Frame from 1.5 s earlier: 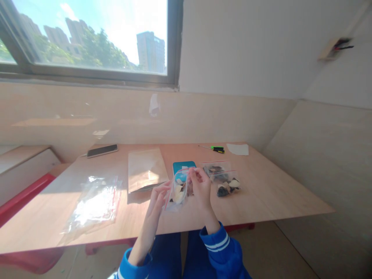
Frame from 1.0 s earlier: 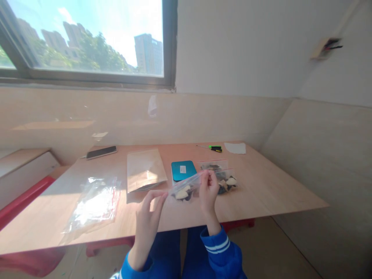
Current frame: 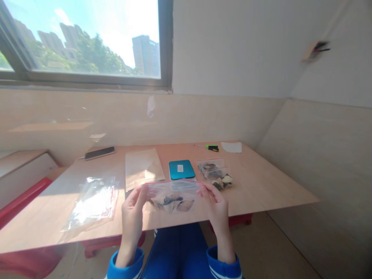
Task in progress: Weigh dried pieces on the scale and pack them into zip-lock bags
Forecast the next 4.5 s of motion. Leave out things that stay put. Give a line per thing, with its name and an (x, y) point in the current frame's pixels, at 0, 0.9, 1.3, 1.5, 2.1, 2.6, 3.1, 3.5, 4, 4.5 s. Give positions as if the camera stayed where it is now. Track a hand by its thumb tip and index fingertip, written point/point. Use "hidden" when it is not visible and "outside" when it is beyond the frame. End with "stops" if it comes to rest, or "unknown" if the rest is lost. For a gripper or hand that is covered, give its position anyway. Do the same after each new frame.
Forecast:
clear zip-lock bag of dried pieces: (173, 196) (174, 203) (173, 203) (173, 205) (173, 209) stops
left hand: (146, 186)/(152, 186) (148, 189)/(151, 193) (154, 191)/(154, 193) (153, 191)/(152, 193) (153, 193)/(152, 195) (161, 195)/(159, 195) (161, 195)/(160, 198) (159, 197)/(157, 202) (161, 196)/(159, 198) (162, 197)/(161, 199)
right hand: (202, 187)/(198, 185) (201, 188)/(199, 188) (195, 188)/(192, 190) (195, 190)/(193, 191) (196, 191)/(196, 194) (192, 192)/(191, 194) (192, 193)/(192, 192) (191, 193)/(190, 197) (192, 193)/(191, 196) (194, 192)/(193, 198)

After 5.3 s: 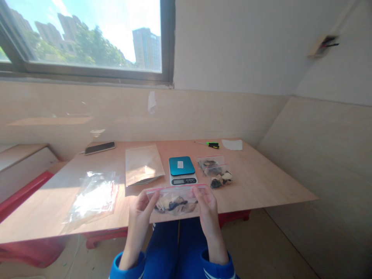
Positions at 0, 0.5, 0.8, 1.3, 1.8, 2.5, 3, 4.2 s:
left hand: (160, 192)/(161, 193) (158, 192)/(157, 195) (157, 193)/(158, 194) (161, 194)/(161, 191) (161, 195)/(160, 196) (167, 195)/(167, 196) (167, 195)/(167, 194) (170, 201)/(170, 198)
right hand: (195, 187)/(193, 189) (194, 188)/(191, 188) (190, 189)/(189, 187) (188, 191)/(186, 188) (190, 189)/(190, 188) (184, 191)/(183, 190) (183, 191)/(183, 190) (180, 195)/(179, 195)

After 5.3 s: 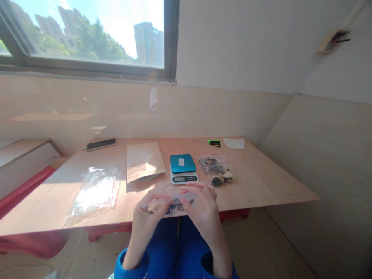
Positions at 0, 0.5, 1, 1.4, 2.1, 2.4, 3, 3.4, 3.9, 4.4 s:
left hand: (170, 199)/(167, 201) (173, 199)/(171, 202) (169, 195)/(169, 197) (162, 195)/(162, 194) (163, 196)/(161, 196) (164, 197)/(162, 197) (164, 196)/(165, 197) (167, 197)/(169, 199) stops
right hand: (183, 197)/(183, 190) (183, 199)/(184, 201) (189, 191)/(187, 198) (183, 196)/(182, 194) (181, 198)/(179, 200) (181, 199)/(180, 202) (181, 201)/(180, 199) (180, 201)/(179, 202) (179, 200)/(179, 202) (183, 195)/(181, 200)

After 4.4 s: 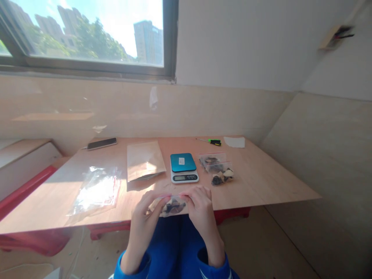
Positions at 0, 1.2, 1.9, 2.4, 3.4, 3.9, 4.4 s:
clear zip-lock bag of dried pieces: (173, 205) (171, 202) (221, 183) (224, 177) (221, 174) stops
left hand: (166, 198)/(168, 197) (148, 191)/(156, 194) (154, 190)/(163, 188) (148, 186)/(152, 183) (142, 168)/(144, 162) (144, 177)/(150, 169) (143, 169)/(146, 162)
right hand: (183, 194)/(181, 199) (183, 194)/(184, 185) (232, 165)/(231, 171) (210, 182)/(219, 172) (152, 181)/(149, 183) unknown

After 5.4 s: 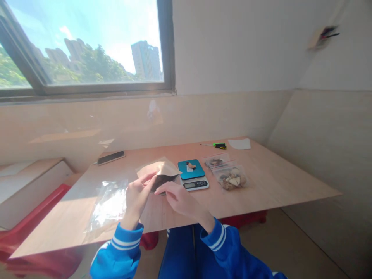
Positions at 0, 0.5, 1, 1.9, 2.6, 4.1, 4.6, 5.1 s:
handful of dried pieces: hidden hidden hidden (182, 182) (190, 170) stops
left hand: (156, 177)/(157, 175) (154, 187)/(158, 183) (154, 184)/(155, 180) (151, 176)/(150, 174) (153, 179)/(153, 176) (157, 189)/(159, 184) stops

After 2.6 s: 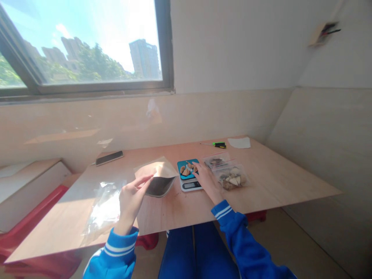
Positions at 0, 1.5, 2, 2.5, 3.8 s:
left hand: (151, 180)/(152, 177) (156, 190)/(157, 185) (157, 189)/(159, 185) (156, 187)/(156, 183) (147, 184)/(148, 181)

